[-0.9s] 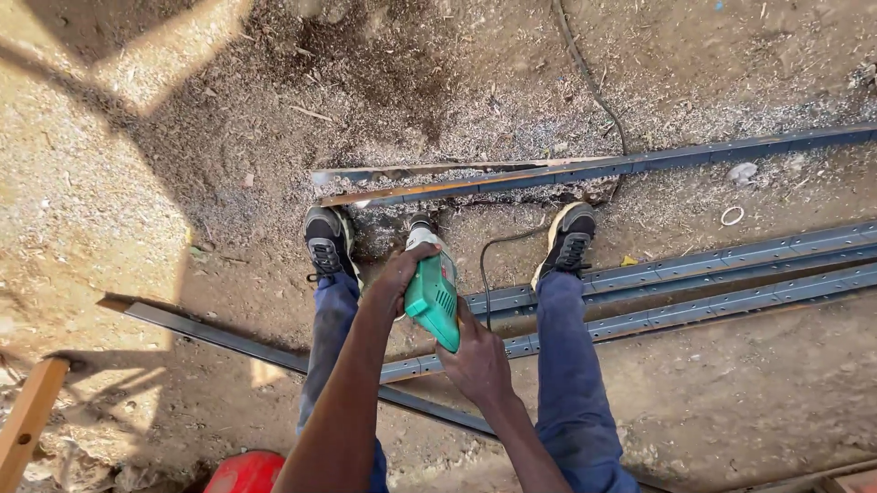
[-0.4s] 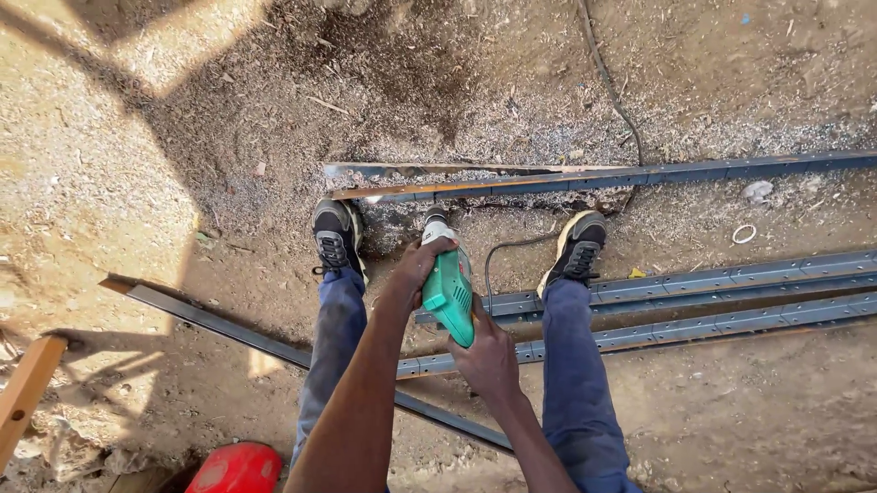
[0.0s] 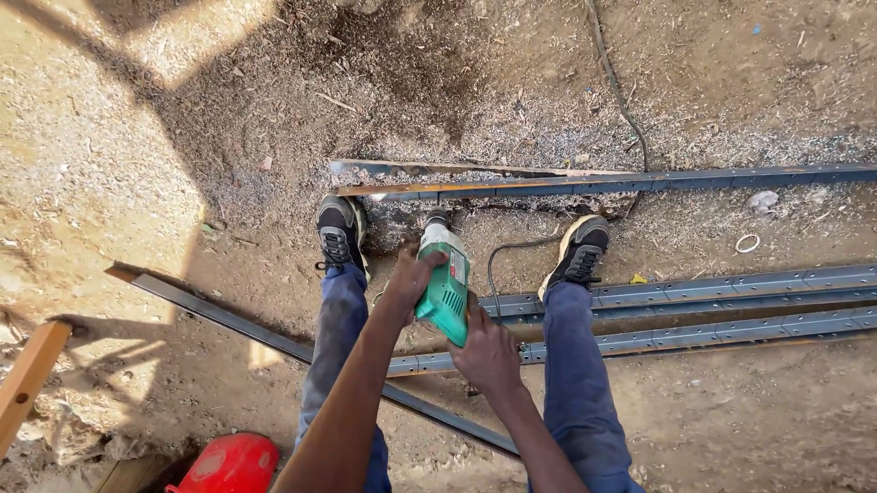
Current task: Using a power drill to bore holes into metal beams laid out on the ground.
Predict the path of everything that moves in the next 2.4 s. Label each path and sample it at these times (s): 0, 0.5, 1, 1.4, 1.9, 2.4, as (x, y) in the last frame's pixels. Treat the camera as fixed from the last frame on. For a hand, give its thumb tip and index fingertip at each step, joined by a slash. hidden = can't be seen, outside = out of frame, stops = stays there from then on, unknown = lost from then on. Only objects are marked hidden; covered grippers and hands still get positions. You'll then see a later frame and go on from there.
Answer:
green power drill: (444, 279) (458, 269) (455, 268) (465, 263) stops
left hand: (457, 256)/(430, 248) (455, 263)/(458, 255) (430, 272)/(443, 273) (440, 268)/(453, 266) (441, 264)/(454, 263) (456, 270)/(460, 273)
right hand: (454, 343)/(472, 295) (470, 335)/(483, 290) (464, 338)/(475, 292) (477, 333)/(486, 287) (477, 333)/(484, 288) (481, 324)/(479, 289)

